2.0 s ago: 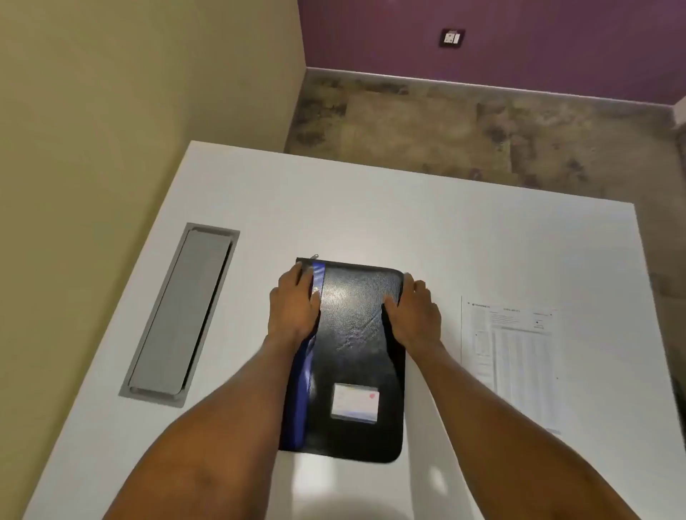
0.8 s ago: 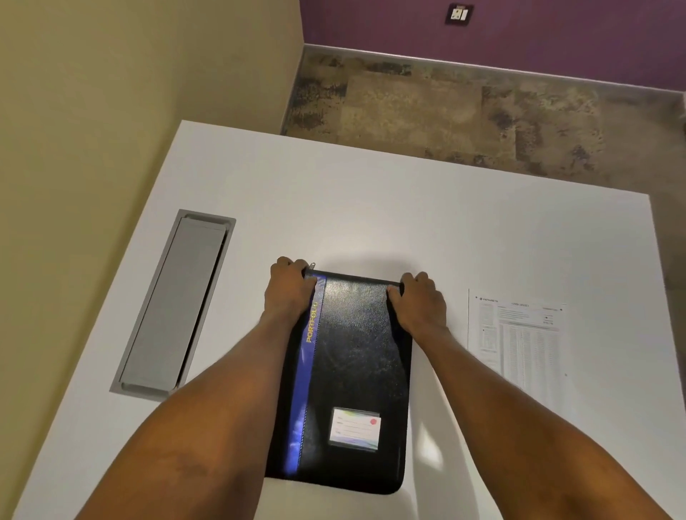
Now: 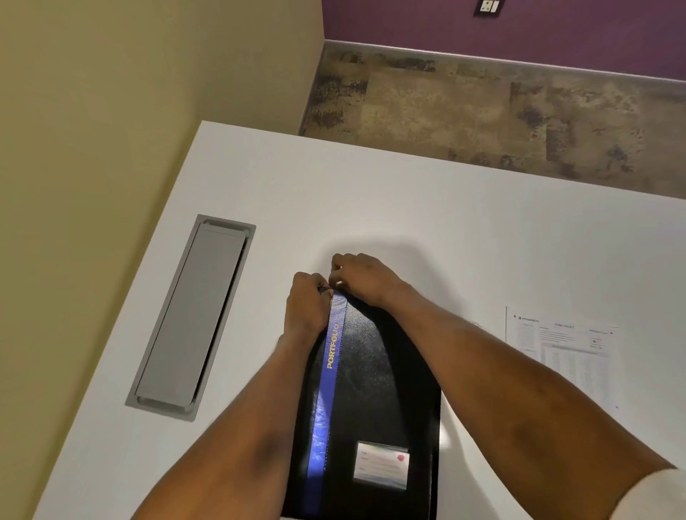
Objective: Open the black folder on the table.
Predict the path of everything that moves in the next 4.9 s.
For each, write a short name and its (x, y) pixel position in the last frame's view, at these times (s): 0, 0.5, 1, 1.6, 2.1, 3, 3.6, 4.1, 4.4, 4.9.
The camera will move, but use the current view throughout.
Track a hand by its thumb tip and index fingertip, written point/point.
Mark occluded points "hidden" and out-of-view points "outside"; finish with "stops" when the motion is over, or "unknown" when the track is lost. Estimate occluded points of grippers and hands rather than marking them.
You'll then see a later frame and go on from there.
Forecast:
black zip portfolio folder with blue stripe: (367, 403) (364, 403) (365, 404) (363, 404) (363, 403) (367, 400) (365, 403) (364, 404) (364, 398) (364, 419)
left hand: (327, 289)/(328, 290) (326, 287)/(328, 288) (327, 288)/(330, 291) (322, 290)/(328, 293) (317, 293)/(329, 295) (318, 293)/(326, 295) (321, 293)/(315, 285) (324, 295)/(318, 294) (322, 317)/(320, 302) (326, 412)/(308, 372)
right hand: (340, 285)/(337, 288) (341, 281)/(338, 285) (345, 282)/(347, 286) (414, 295)/(412, 297) (458, 347)/(454, 349) (451, 511)/(446, 514) outside outside (320, 516)/(328, 515) (407, 481)/(431, 452)

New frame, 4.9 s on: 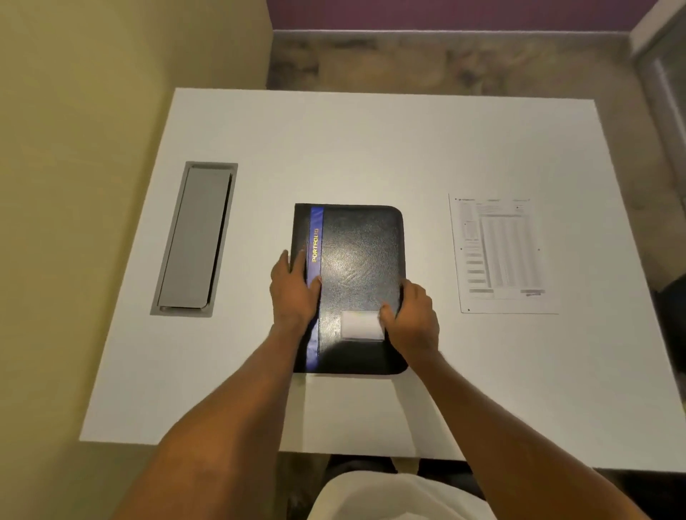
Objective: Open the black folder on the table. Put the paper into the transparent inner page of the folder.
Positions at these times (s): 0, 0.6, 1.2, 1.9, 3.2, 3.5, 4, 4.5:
black zip portfolio folder with blue stripe: (349, 285) (349, 284) (341, 287) (287, 292) (280, 290) stops
left hand: (318, 276)/(299, 252) (329, 296)/(305, 280) (371, 261)/(362, 216) (199, 247)/(202, 212) (220, 305)/(198, 288) (231, 312)/(205, 291) (338, 304)/(316, 274) (459, 271)/(438, 245)
right hand: (386, 306)/(402, 288) (391, 309)/(405, 291) (383, 297)/(378, 284) (373, 352)/(384, 307) (369, 350)/(379, 305) (376, 342)/(388, 301) (441, 320)/(462, 281) (521, 285)/(546, 253)

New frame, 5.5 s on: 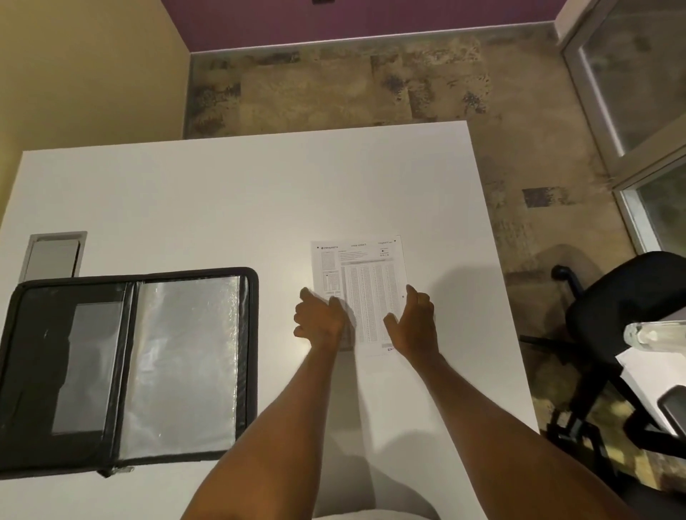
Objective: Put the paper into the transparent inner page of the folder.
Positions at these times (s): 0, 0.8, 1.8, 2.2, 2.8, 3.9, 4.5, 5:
stack of printed paper sheets: (360, 295) (360, 304) (354, 310) (359, 309) (367, 309) (216, 323) (210, 293) (221, 258)
left hand: (331, 301)/(308, 296) (315, 300)/(320, 292) (330, 316)/(326, 294) (334, 313)/(328, 294) (342, 321)/(336, 308) (154, 320)/(157, 314) (145, 289)/(151, 291) (149, 294)/(155, 290)
right hand: (391, 317)/(410, 292) (391, 295)/(408, 277) (373, 322)/(389, 312) (379, 318)/(394, 308) (382, 323)/(389, 306) (243, 321)/(237, 309) (233, 291)/(232, 285) (240, 264)/(247, 252)

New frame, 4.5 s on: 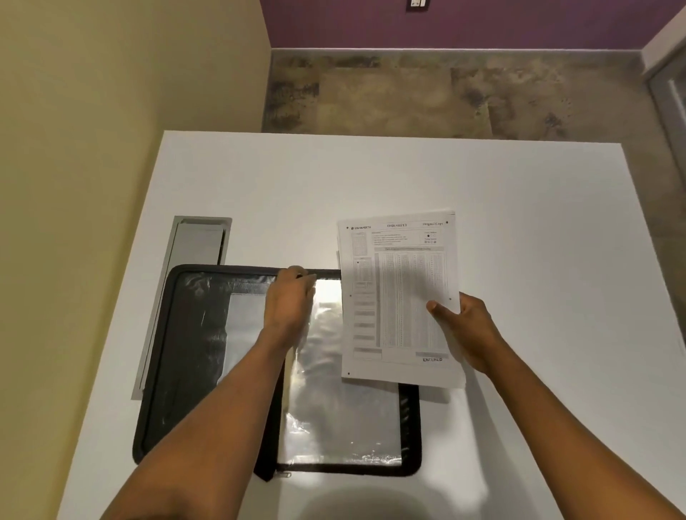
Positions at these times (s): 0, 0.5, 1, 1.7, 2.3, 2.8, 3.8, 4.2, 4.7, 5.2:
stack of printed paper sheets: (400, 299) (414, 264) (360, 196) (319, 207) (325, 213) (327, 228) (332, 236) (338, 244) (340, 248) (343, 274)
left hand: (308, 286)/(312, 289) (311, 291)/(315, 288) (323, 303)/(321, 304) (330, 301)/(330, 300) (334, 294)/(335, 298) (372, 288)/(367, 287) (390, 315)/(391, 303) (391, 286)/(393, 289) (382, 281)/(388, 286) (385, 273)/(389, 281)
right hand: (430, 299)/(427, 293) (443, 272)/(442, 260) (396, 205)/(395, 192) (351, 210)/(348, 201) (350, 213)/(346, 206) (351, 229)/(348, 223) (351, 234)/(349, 227) (357, 238)/(357, 234) (375, 243)/(372, 243) (383, 271)/(380, 264)

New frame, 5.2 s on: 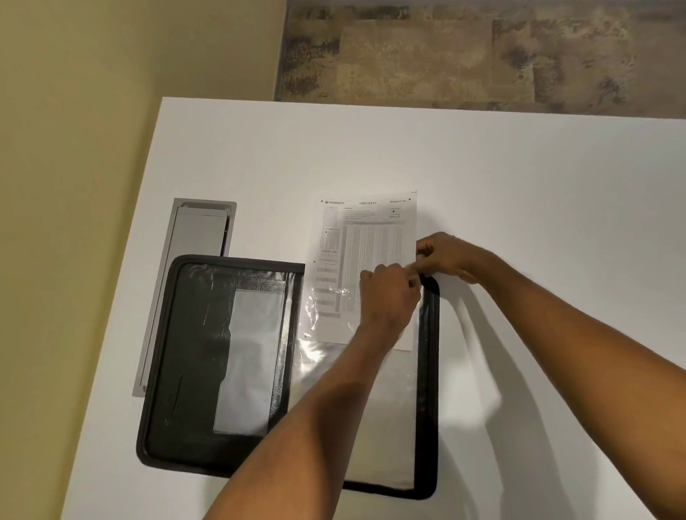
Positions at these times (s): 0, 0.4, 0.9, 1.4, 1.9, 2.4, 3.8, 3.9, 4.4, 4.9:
stack of printed paper sheets: (359, 270) (359, 271) (352, 325) (350, 340) (347, 381) (357, 393) stops
left hand: (408, 276)/(412, 284) (408, 277)/(415, 280) (409, 281)/(416, 285) (406, 281)/(416, 293) (412, 287)/(415, 293) (408, 294)/(411, 287) (327, 354)/(328, 319) (296, 349)/(288, 317) (190, 360)/(160, 345) (142, 358)/(132, 358)
right hand: (405, 273)/(403, 266) (412, 222)/(409, 221) (409, 279)/(411, 272) (398, 256)/(392, 263) (359, 253)/(386, 290) (368, 263)/(397, 292) (377, 418)/(385, 374) (373, 428)/(384, 380) (387, 452)/(402, 402) (388, 452)/(402, 402)

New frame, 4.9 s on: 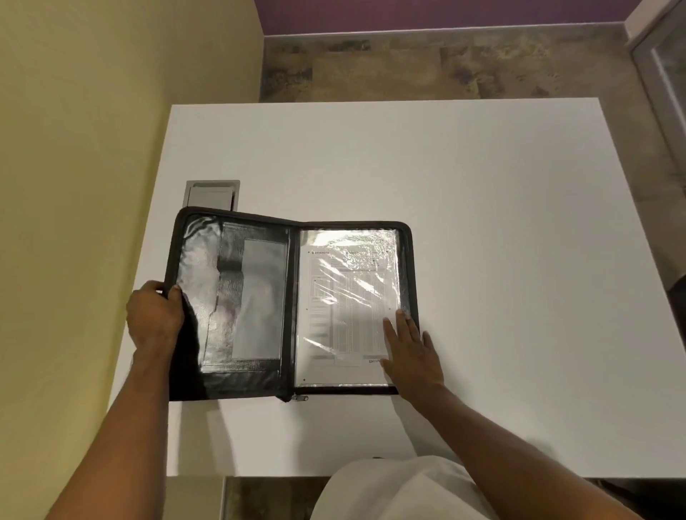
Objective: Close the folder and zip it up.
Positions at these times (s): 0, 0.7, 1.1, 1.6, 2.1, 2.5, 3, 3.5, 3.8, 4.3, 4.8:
black zip portfolio folder with blue stripe: (290, 307) (345, 320) (361, 306) (360, 307) (361, 305) (360, 303) (361, 302) (363, 303) (365, 303) (365, 306) (361, 308)
left hand: (175, 288)/(165, 293) (295, 273)/(304, 266) (375, 338)/(376, 299) (398, 352)/(398, 316) (330, 379)/(323, 346) (292, 410)/(297, 405) (292, 402)/(298, 402) (297, 406)/(300, 405) (297, 403)/(301, 408) (293, 407)/(300, 409) (395, 407)/(407, 352)
right hand: (382, 356)/(389, 315) (305, 298)/(309, 273) (407, 310)/(402, 291) (410, 348)/(415, 328) (351, 396)/(348, 399) (314, 417)/(315, 404) (308, 406)/(312, 406) (310, 408)/(314, 419) (322, 406)/(328, 406) (401, 403)/(405, 412) (428, 394)/(429, 397)

